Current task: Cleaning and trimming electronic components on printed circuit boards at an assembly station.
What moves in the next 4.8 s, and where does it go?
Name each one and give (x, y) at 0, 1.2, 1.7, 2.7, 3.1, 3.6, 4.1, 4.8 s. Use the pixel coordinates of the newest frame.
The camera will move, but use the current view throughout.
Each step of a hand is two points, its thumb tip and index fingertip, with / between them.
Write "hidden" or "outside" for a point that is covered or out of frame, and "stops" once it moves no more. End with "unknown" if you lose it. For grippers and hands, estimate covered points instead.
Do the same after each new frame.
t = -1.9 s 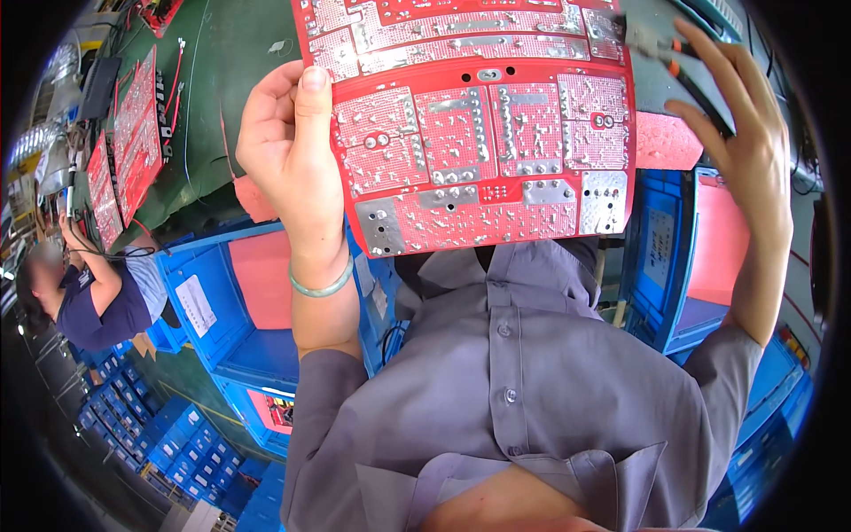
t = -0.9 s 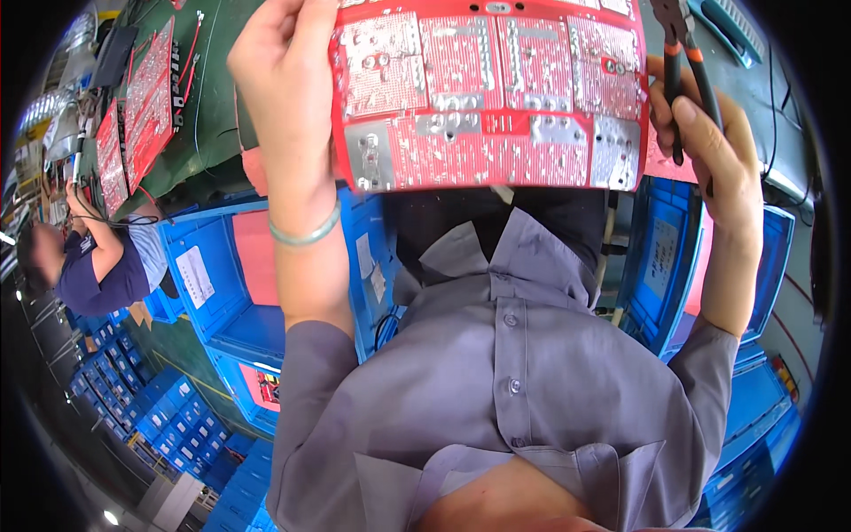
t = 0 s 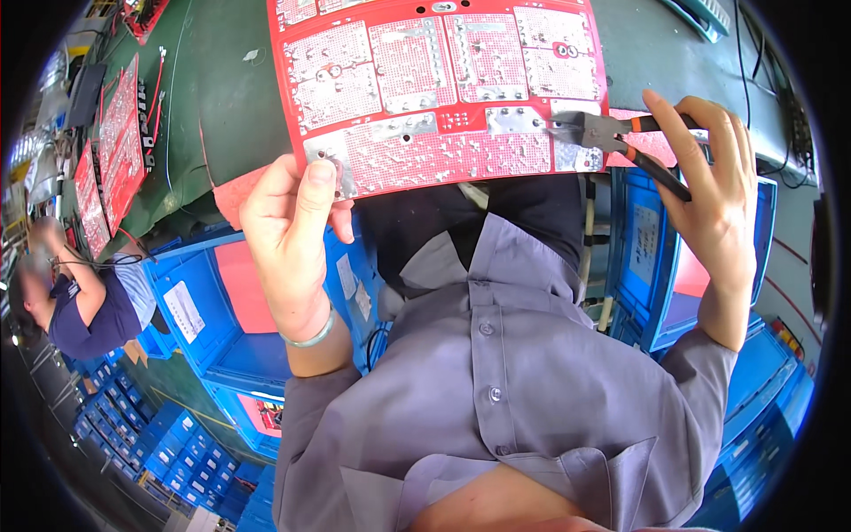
red printed circuit board: (441, 40) (436, 32) (424, 28) (424, 24) (434, 18) (422, 30) (414, 27) (436, 20)
black and orange cutting pliers: (630, 138) (594, 108) (552, 86) (465, 15) (444, 7) (437, 54) (439, 53) outside
left hand: (319, 158)/(341, 162) (344, 181)/(355, 172) (371, 203)/(367, 185) (375, 182)/(391, 196) (382, 189)/(394, 203) (379, 188)/(394, 201) (379, 184)/(393, 191) (386, 196)/(399, 199)
right hand: (673, 171)/(656, 97) (626, 155)/(609, 62) (585, 137)/(558, 45) (534, 51)/outside (509, 40)/outside (528, 68)/outside (507, 86)/(441, 8) outside

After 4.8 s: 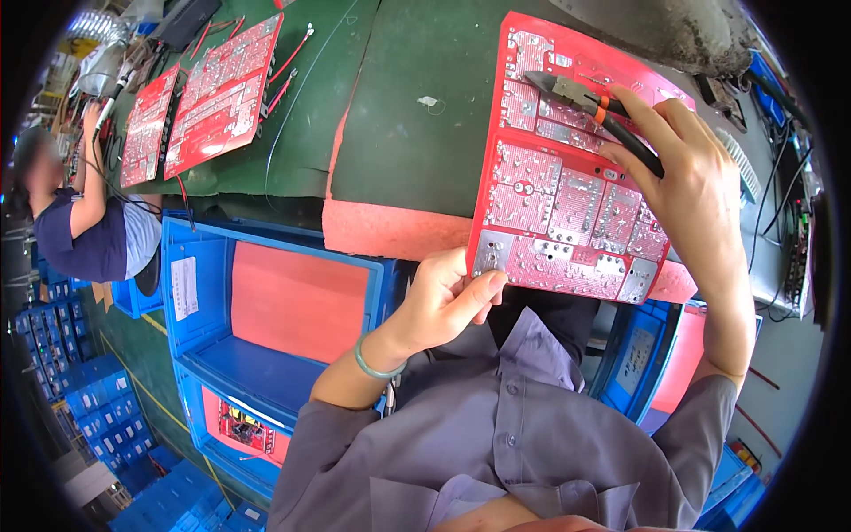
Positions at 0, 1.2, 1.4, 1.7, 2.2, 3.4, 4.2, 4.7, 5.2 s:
black and orange cutting pliers: (600, 108) (692, 158) (697, 169) (669, 129) (642, 104) (643, 103) (645, 108) (640, 100) (638, 93)
left hand: (500, 279)/(503, 283) (488, 277)/(490, 284) (486, 276)/(488, 284) (490, 273)/(492, 278) (490, 276)/(493, 283) (476, 261)/(477, 272) stops
right hand: (627, 151)/(630, 94) (694, 193)/(716, 143) (699, 203)/(722, 151) (680, 173)/(694, 111) (654, 147)/(662, 90) (649, 155)/(654, 94) (667, 133)/(665, 86) (657, 137)/(663, 79) (656, 138)/(650, 100)

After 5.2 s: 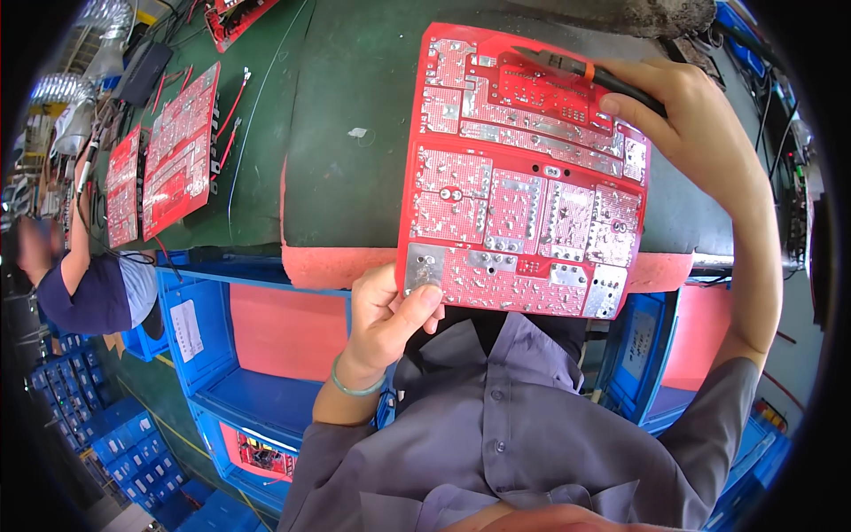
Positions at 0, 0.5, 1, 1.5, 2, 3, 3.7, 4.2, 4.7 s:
black and orange cutting pliers: (588, 72) (636, 79) (636, 110) (629, 106) (630, 108) (629, 104) (630, 96) (623, 106) (627, 109)
left hand: (431, 286)/(437, 294) (428, 284)/(433, 290) (417, 283)/(429, 288) (417, 280)/(430, 285) (413, 280)/(428, 284) stops
right hand: (615, 120)/(604, 76) (654, 124)/(656, 64) (656, 149)/(656, 88) (650, 142)/(645, 73) (650, 150)/(645, 90) (654, 144)/(646, 73) (651, 140)/(644, 88) (650, 140)/(645, 80) (652, 142)/(649, 79)

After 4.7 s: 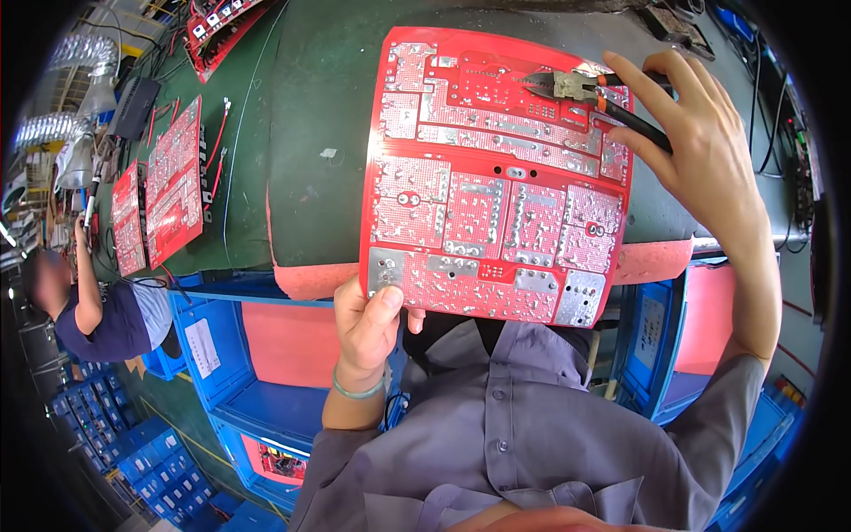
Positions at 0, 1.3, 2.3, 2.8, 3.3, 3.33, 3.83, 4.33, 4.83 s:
black and orange cutting pliers: (600, 92) (579, 77) (626, 78) (627, 132) (629, 129) (629, 129) (646, 142) (645, 145) (633, 132)
right hand: (632, 125)/(618, 56) (611, 107)/(607, 49) (647, 120)/(647, 57) (651, 169)/(650, 100) (652, 170)/(651, 104) (652, 171)/(651, 105) (659, 184)/(672, 125) (663, 183)/(671, 132) (654, 168)/(659, 110)

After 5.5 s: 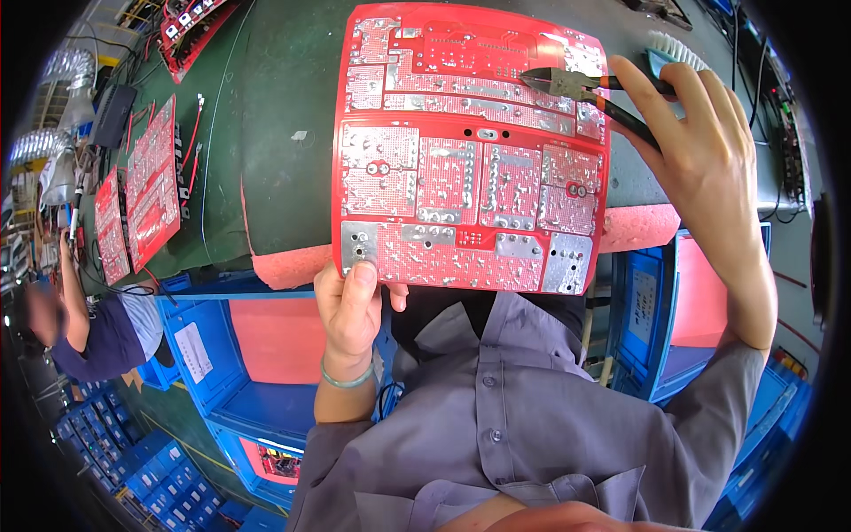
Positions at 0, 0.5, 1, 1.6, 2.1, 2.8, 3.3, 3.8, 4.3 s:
red printed circuit board: (477, 137) (477, 136) (476, 137) (477, 138) (490, 180) (514, 188) stops
black and orange cutting pliers: (601, 92) (608, 88) (601, 76) (599, 80) (601, 100) (584, 151) (577, 163) stops
left hand: (357, 265)/(390, 266) (356, 264)/(391, 264) (357, 267)/(390, 263) (358, 267)/(390, 262) (499, 392)/(497, 344) (538, 339)/(522, 353) (550, 341)/(531, 361) (548, 341)/(534, 357) (547, 341)/(538, 351)
right hand: (638, 124)/(622, 62) (634, 124)/(627, 63) (632, 114)/(613, 50) (619, 123)/(603, 42) (631, 141)/(616, 71) (614, 198)/(603, 118) (606, 210)/(598, 135) stops

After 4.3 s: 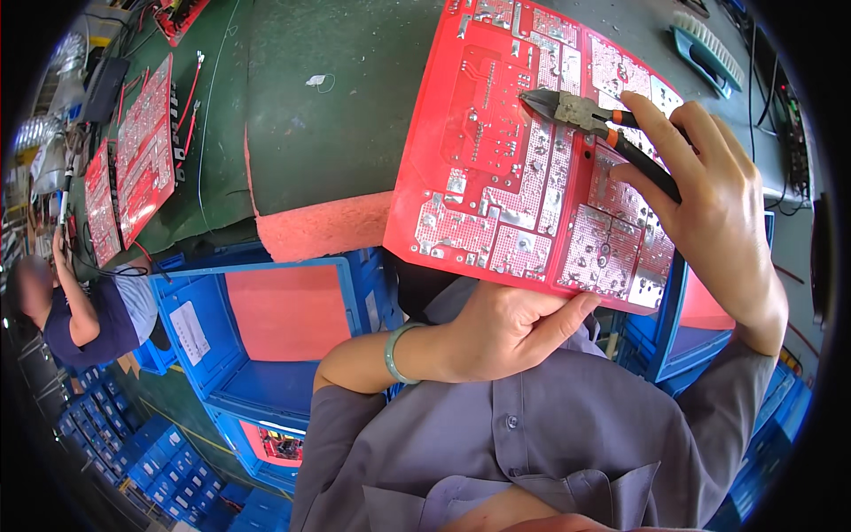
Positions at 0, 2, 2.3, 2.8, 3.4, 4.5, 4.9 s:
black and orange cutting pliers: (613, 126) (607, 112) (608, 110) (616, 114) (607, 119) (603, 103) (618, 91)
right hand: (642, 169)/(637, 97) (629, 150)/(657, 105) (630, 142)/(656, 102) (640, 153)/(662, 100) (641, 159)/(659, 108) (627, 139)/(647, 89) (627, 123)/(647, 68)

